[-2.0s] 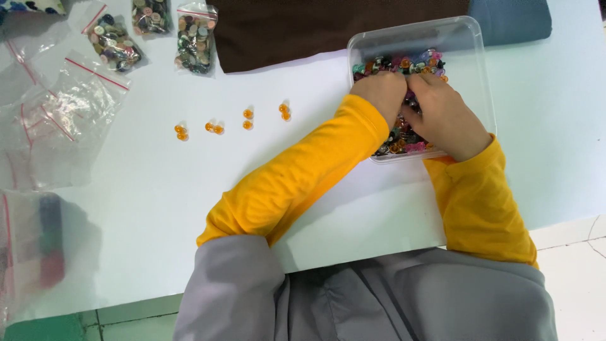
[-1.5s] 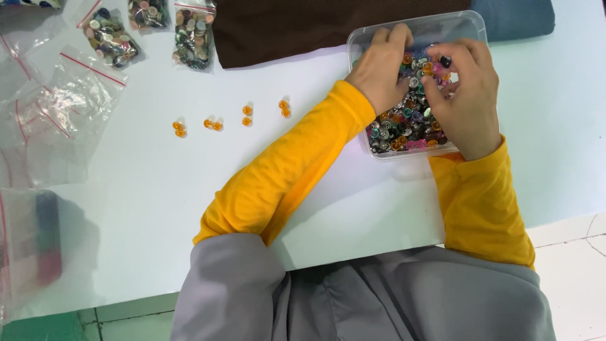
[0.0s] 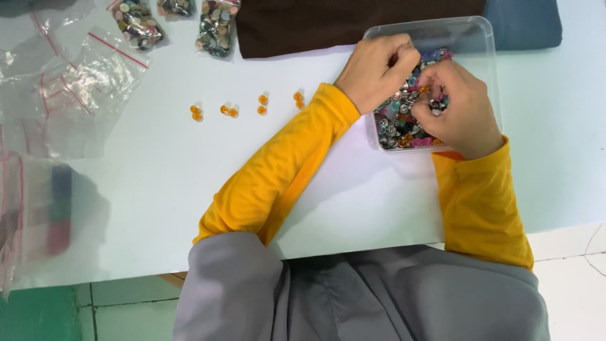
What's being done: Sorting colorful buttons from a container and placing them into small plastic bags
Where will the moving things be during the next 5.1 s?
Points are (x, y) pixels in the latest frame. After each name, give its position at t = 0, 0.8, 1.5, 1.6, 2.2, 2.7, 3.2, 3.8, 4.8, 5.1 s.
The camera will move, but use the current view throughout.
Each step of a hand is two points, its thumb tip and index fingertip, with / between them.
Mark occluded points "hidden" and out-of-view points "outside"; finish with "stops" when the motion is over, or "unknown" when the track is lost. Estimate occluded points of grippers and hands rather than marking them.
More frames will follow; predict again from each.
small clear zip bag: hidden hidden hidden hidden hidden (101, 111) (75, 112) (135, 130) (161, 160) (160, 160)
pair of orange buttons: hidden (191, 154) (173, 125) (169, 126) hidden hidden (168, 124) stops
left hand: (408, 54)/(388, 62) (153, 137)/(149, 133) (154, 132)/(147, 122) (135, 129)/(123, 117) (98, 114)/(93, 114) (106, 118)/(68, 95) (81, 121)/(81, 114) (118, 128)/(122, 125) (186, 166)/(155, 136) (190, 167)/(154, 133)
right hand: (426, 100)/(425, 87) (173, 162)/(171, 158) (158, 131)/(147, 123) (155, 132)/(141, 123) (109, 117)/(94, 104) (108, 109)/(98, 108) (83, 131)/(58, 117) (165, 127)/(166, 131) (172, 143)/(173, 142) (171, 143)/(172, 139)

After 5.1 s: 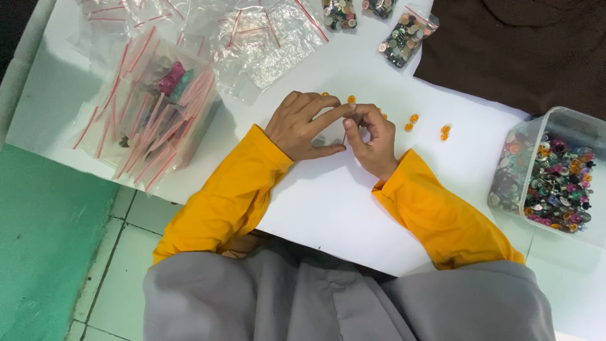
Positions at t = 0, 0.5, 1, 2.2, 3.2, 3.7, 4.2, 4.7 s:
small clear zip bag: (330, 129) (330, 129) (322, 105) (321, 98) (313, 118) (314, 120) (332, 96) (373, 102)
pair of orange buttons: (351, 100) (351, 100) (351, 100) (345, 85) (319, 122) (309, 135) (331, 115) (361, 121)
pair of orange buttons: (383, 115) (383, 115) (383, 115) (383, 115) (359, 78) (309, 135) (331, 115) (361, 121)
pair of orange buttons: (411, 122) (411, 122) (411, 122) (411, 122) (411, 122) (411, 122) (390, 102) (362, 119)
pair of orange buttons: (326, 95) (326, 95) (326, 95) hidden hidden (309, 136) (330, 116) (360, 123)
left hand: (346, 146)/(351, 106) (349, 149)/(350, 106) (334, 120)/(324, 83) (327, 113)/(323, 76) (311, 104)/(338, 100) (306, 99)/(339, 101) (320, 63)/(360, 76) (376, 80)/(402, 97)
right hand: (350, 120)/(348, 115) (354, 117)/(350, 112) (366, 117)/(354, 105) (351, 84)/(345, 82) (358, 93)/(358, 85) (364, 84)/(358, 77) (391, 109)/(386, 102) (410, 82)/(408, 65)

